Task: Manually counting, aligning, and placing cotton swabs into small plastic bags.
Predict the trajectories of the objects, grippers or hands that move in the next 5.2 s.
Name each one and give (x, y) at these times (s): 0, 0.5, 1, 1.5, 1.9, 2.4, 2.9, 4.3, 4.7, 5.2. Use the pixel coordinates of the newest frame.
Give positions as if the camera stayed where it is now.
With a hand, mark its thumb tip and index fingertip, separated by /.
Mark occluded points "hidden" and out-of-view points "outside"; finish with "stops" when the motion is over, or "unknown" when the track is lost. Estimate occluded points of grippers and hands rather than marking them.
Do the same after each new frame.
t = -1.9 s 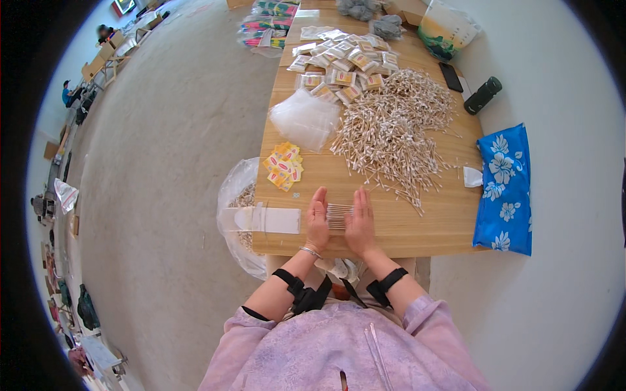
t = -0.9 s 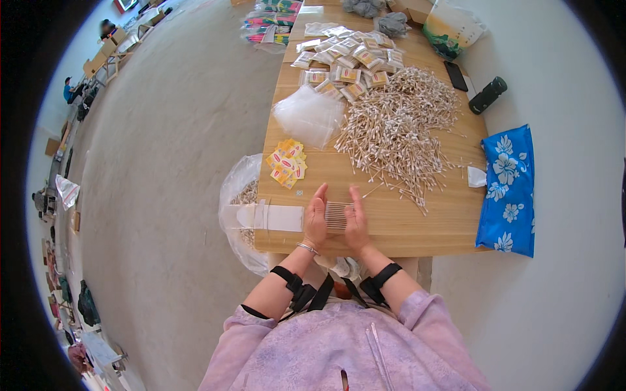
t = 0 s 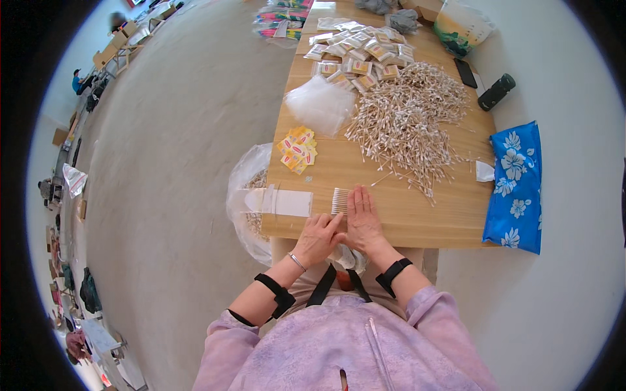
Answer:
bunch of cotton swabs: (343, 201) (344, 200) (343, 200) (343, 202) (344, 202) (344, 205) (345, 209) (329, 209) (296, 206) (300, 205)
single cotton swab: hidden hidden hidden hidden hidden hidden (344, 190) (344, 178) stops
left hand: (342, 235)/(341, 212) (348, 237)/(344, 210) (350, 234)/(343, 205) (353, 229)/(342, 200) (351, 225)/(342, 198) (344, 226)/(341, 194) (344, 227)/(340, 192) (316, 193)/(323, 182) (280, 189)/(289, 180) (287, 193)/(290, 181)
right hand: (340, 230)/(354, 191) (340, 227)/(353, 191) (342, 226)/(354, 191) (344, 226)/(353, 192) (343, 225)/(353, 192) (339, 229)/(353, 192) (337, 228)/(353, 192) (321, 228)/(339, 198) (291, 223)/(306, 193) (295, 227)/(306, 194)

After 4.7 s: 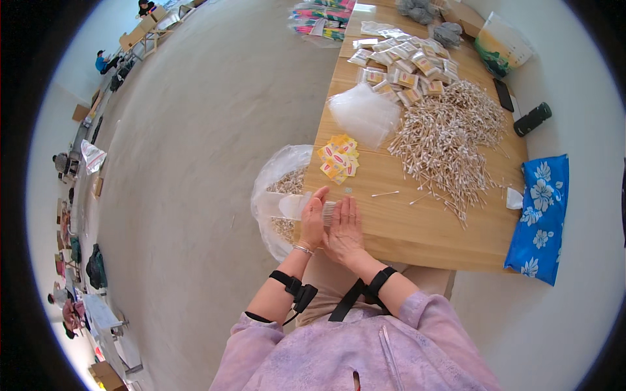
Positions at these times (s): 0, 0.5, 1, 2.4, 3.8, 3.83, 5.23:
bunch of cotton swabs: (331, 214) (335, 214) hidden (293, 208) (305, 205) stops
small clear plastic bag: (279, 204) (279, 204) (297, 206) (291, 206) (303, 205) stops
yellow paper label: hidden hidden hidden hidden (350, 156) (351, 154) (307, 203)
left hand: (317, 197)/(326, 187) (324, 201)/(327, 189) (295, 218)/(303, 193) (291, 201)/(292, 198) (294, 195)/(297, 201) stops

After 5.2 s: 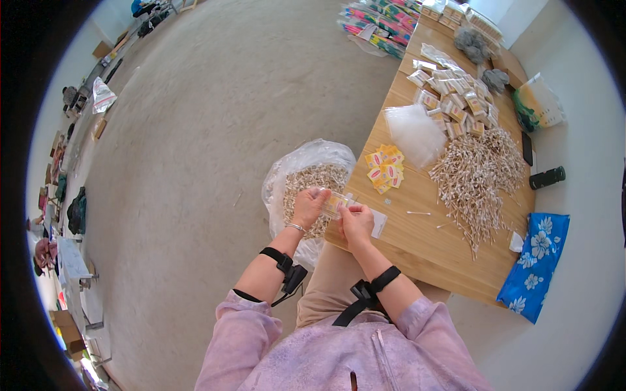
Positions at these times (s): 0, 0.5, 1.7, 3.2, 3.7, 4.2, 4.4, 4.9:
bunch of cotton swabs: hidden hidden hidden (409, 241) (405, 241) (413, 229) (412, 237) (410, 234)
left hand: (330, 191)/(328, 199) (328, 191)/(326, 201) (319, 193)/(317, 177) (409, 243)/(411, 242) (400, 196)/(401, 178) (412, 230)/(414, 223) (410, 236)/(414, 231) (408, 235)/(413, 224)
right hand: (343, 206)/(348, 209) (341, 221)/(349, 210) (404, 218)/(412, 209) (436, 225)/(439, 218) (453, 232)/(458, 224) (435, 224)/(437, 213) (435, 221)/(438, 213) (417, 236)/(421, 229)

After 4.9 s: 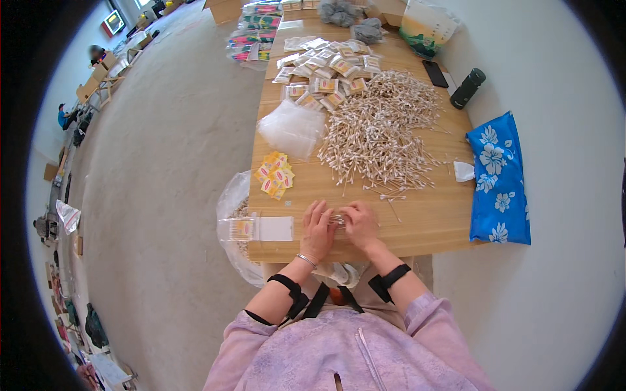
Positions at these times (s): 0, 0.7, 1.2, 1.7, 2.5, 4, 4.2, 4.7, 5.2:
left hand: (332, 223)/(330, 210) (340, 233)/(336, 216) (339, 233)/(334, 214) (338, 230)/(325, 205) (332, 223)/(333, 215) (303, 207)/(304, 194) (314, 211)/(316, 198) (308, 208)/(312, 197) (336, 230)/(331, 211)
right hand: (344, 218)/(344, 211) (364, 212)/(362, 208) (391, 197)/(391, 192) (345, 204)/(344, 202) (360, 211)/(361, 209) (346, 216)/(359, 194) (336, 216)/(345, 195) (342, 214)/(342, 200) (366, 202)/(368, 193)

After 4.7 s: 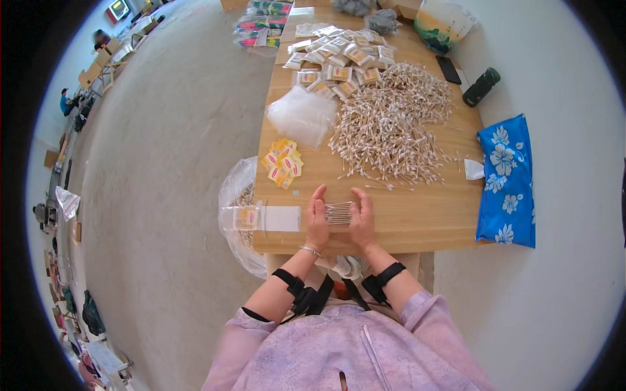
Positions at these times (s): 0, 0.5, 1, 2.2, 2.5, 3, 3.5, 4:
left hand: (318, 198)/(323, 186) (346, 221)/(341, 201) (323, 207)/(316, 188) (309, 199)/(317, 188) (311, 200)/(320, 189) (310, 202)/(317, 189) (310, 202)/(318, 189) (319, 227)/(315, 208)
right hand: (353, 205)/(353, 190) (377, 195)/(380, 185) (340, 194)/(340, 192) (326, 238)/(335, 205) (326, 234)/(333, 203) (343, 204)/(348, 186) (327, 238)/(340, 203) (324, 241)/(342, 202)

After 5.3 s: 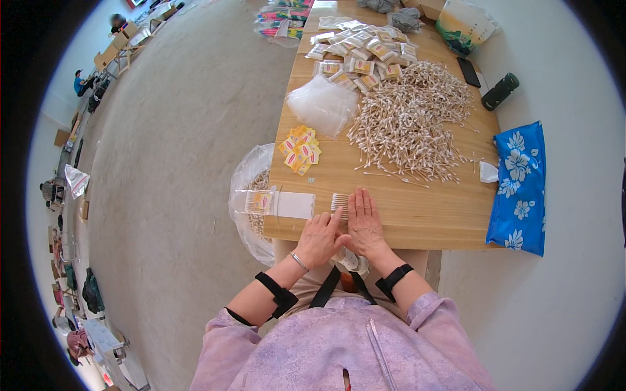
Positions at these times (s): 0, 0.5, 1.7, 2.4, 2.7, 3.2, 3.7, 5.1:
bunch of cotton swabs: (342, 207) (343, 208) (343, 210) (340, 210) (334, 210) (301, 207) (303, 206) (284, 203)
left hand: (348, 238)/(341, 209) (349, 233)/(339, 204) (341, 226)/(338, 198) (333, 203)/(329, 187) (322, 197)/(327, 185) (285, 190)/(292, 179) (288, 192)/(295, 181) (258, 190)/(266, 184)
right hand: (342, 231)/(355, 194) (343, 230)/(355, 194) (338, 230)/(354, 195) (333, 236)/(351, 199) (328, 229)/(346, 200) (295, 224)/(310, 195) (297, 227)/(312, 196) (270, 222)/(287, 192)

